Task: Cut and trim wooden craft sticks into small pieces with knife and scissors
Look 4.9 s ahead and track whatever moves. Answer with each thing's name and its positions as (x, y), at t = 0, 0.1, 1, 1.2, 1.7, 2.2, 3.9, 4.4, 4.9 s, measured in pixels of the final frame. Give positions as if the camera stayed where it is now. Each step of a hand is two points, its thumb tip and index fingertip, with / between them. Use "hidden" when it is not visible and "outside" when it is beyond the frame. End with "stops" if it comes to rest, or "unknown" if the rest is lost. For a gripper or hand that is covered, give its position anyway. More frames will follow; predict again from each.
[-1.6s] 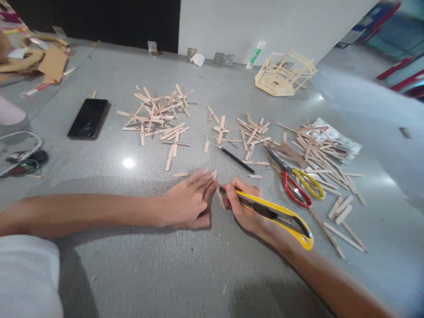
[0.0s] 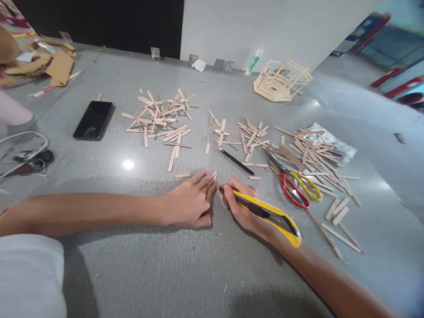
yellow utility knife: (265, 211) (264, 212) (268, 211) (268, 211) (269, 219) (271, 215) (259, 216) (274, 212) (266, 209)

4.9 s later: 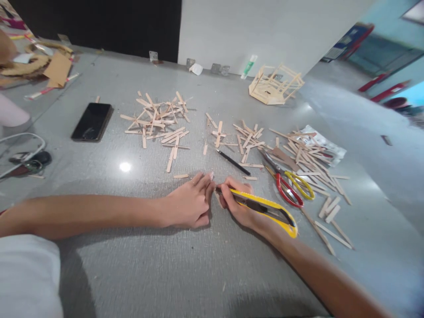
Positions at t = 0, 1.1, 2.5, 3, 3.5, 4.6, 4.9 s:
yellow utility knife: (262, 207) (271, 209) (243, 198) stops
scissors with red and yellow handles: (286, 178) (286, 178) hidden (305, 172) (368, 235) (266, 238) (259, 237)
wooden craft stick: (217, 195) (213, 195) (255, 204) (246, 187) (256, 189) (266, 211) (263, 214)
left hand: (210, 217)/(211, 189) (201, 196)/(207, 184) (218, 204)/(244, 215) (241, 190)/(230, 191) (276, 216)/(250, 214) (249, 221)/(241, 237) (247, 222)/(241, 238)

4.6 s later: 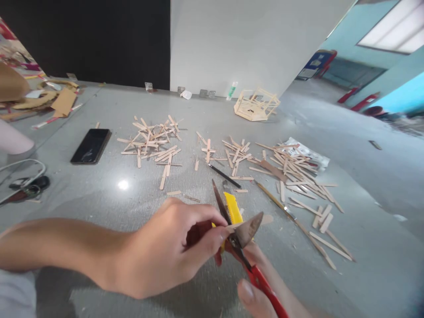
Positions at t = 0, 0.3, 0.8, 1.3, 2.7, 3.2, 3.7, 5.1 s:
scissors with red and yellow handles: (240, 250) (239, 250) hidden hidden hidden hidden (246, 260) (252, 251)
wooden craft stick: (244, 224) (241, 228) (238, 228) (237, 227) (234, 239) (234, 241) (234, 241) (238, 219)
left hand: (228, 235)/(224, 252) (227, 236)/(224, 253) (222, 235)/(222, 255) (224, 233)/(225, 251) (240, 257)/(245, 199) (239, 262)/(237, 208) (239, 268)/(246, 205) (239, 240)/(220, 235)
right hand: (237, 290)/(213, 239) (228, 280)/(215, 244) unknown

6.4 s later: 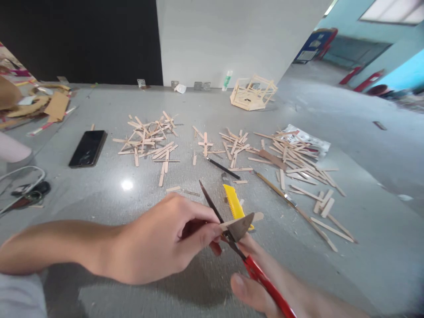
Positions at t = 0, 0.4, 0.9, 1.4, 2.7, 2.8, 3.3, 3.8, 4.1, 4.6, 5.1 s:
scissors with red and yellow handles: (237, 246) (236, 244) (237, 244) (240, 246) (239, 246) (238, 247) (238, 248) (239, 246) (239, 247) (240, 233) (301, 220)
wooden craft stick: (234, 223) (231, 222) (232, 222) (239, 220) (235, 218) (234, 219) (234, 221) (234, 218) (233, 216) (222, 190) (244, 222)
left hand: (222, 230)/(216, 256) (220, 230)/(213, 256) (223, 232)/(219, 252) (228, 229)/(212, 251) (227, 234)/(212, 259) (226, 234)/(214, 261) (226, 236)/(215, 263) (226, 232)/(214, 257) (223, 228)/(215, 252) (215, 211)/(212, 238) (219, 210)/(233, 208)
right hand: (225, 284)/(205, 230) (221, 260)/(208, 252) (218, 258)/(207, 255) (223, 253)/(219, 254) (220, 251)/(216, 263) (219, 257)/(214, 258) (222, 248)/(215, 273) (218, 254)/(206, 248) (234, 265)/(209, 258) (228, 238)/(207, 241) (269, 222)/(252, 240)

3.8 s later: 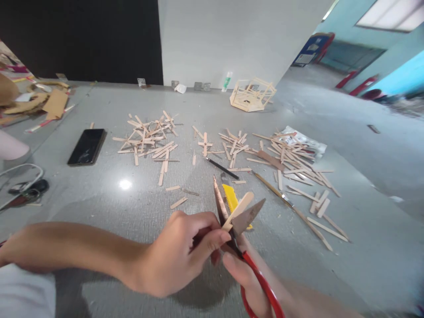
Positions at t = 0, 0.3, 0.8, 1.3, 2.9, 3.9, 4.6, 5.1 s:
scissors with red and yellow handles: (238, 245) (241, 246) (244, 236) (311, 222) (255, 199) (233, 244) (227, 253) (227, 258)
wooden craft stick: (234, 216) (234, 214) (223, 189) (245, 220) (196, 170) (191, 218) (192, 227) (199, 232)
left hand: (227, 231)/(214, 255) (223, 227)/(215, 250) (217, 209)/(213, 236) (220, 209)/(233, 207) (214, 182)/(199, 190) (210, 196)/(187, 206) (209, 200)/(207, 198) (214, 221)/(205, 213)
right hand: (218, 252)/(206, 247) (234, 263)/(209, 256) (228, 236)/(206, 240) (268, 220)/(251, 239) (242, 196)/(263, 209) (220, 242)/(235, 248) (221, 261)/(225, 256) (228, 274)/(224, 271)

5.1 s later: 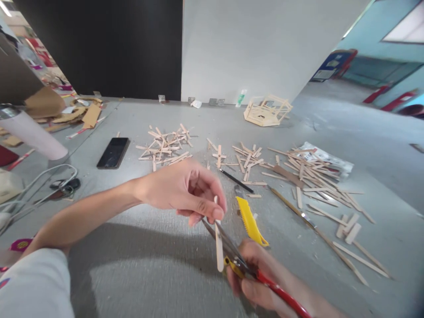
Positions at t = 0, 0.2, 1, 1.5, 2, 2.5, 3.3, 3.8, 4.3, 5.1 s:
scissors with red and yellow handles: (244, 267) (246, 271) (253, 249) (256, 256) (260, 229) (305, 194) (312, 199) stops
wooden craft stick: (219, 235) (220, 241) (236, 210) (245, 217) (220, 171) (213, 201) (227, 211) (229, 217) (228, 217) (204, 167)
left hand: (234, 225)/(223, 219) (231, 224)/(222, 218) (222, 171)/(210, 213) (247, 232)/(235, 279) (225, 187)/(219, 208) (208, 200)/(204, 210) (228, 214)/(225, 215) (225, 218)/(222, 222) (224, 216)/(221, 223) (198, 167)/(197, 167)
right hand: (244, 287)/(238, 286) (248, 290)/(241, 295) (240, 256)/(243, 272) (241, 270)/(232, 271) (239, 230)/(254, 239) (297, 197)/(308, 206) (235, 215)/(233, 227) (234, 216)/(235, 232) (234, 216)/(235, 232) (230, 208)/(226, 212)

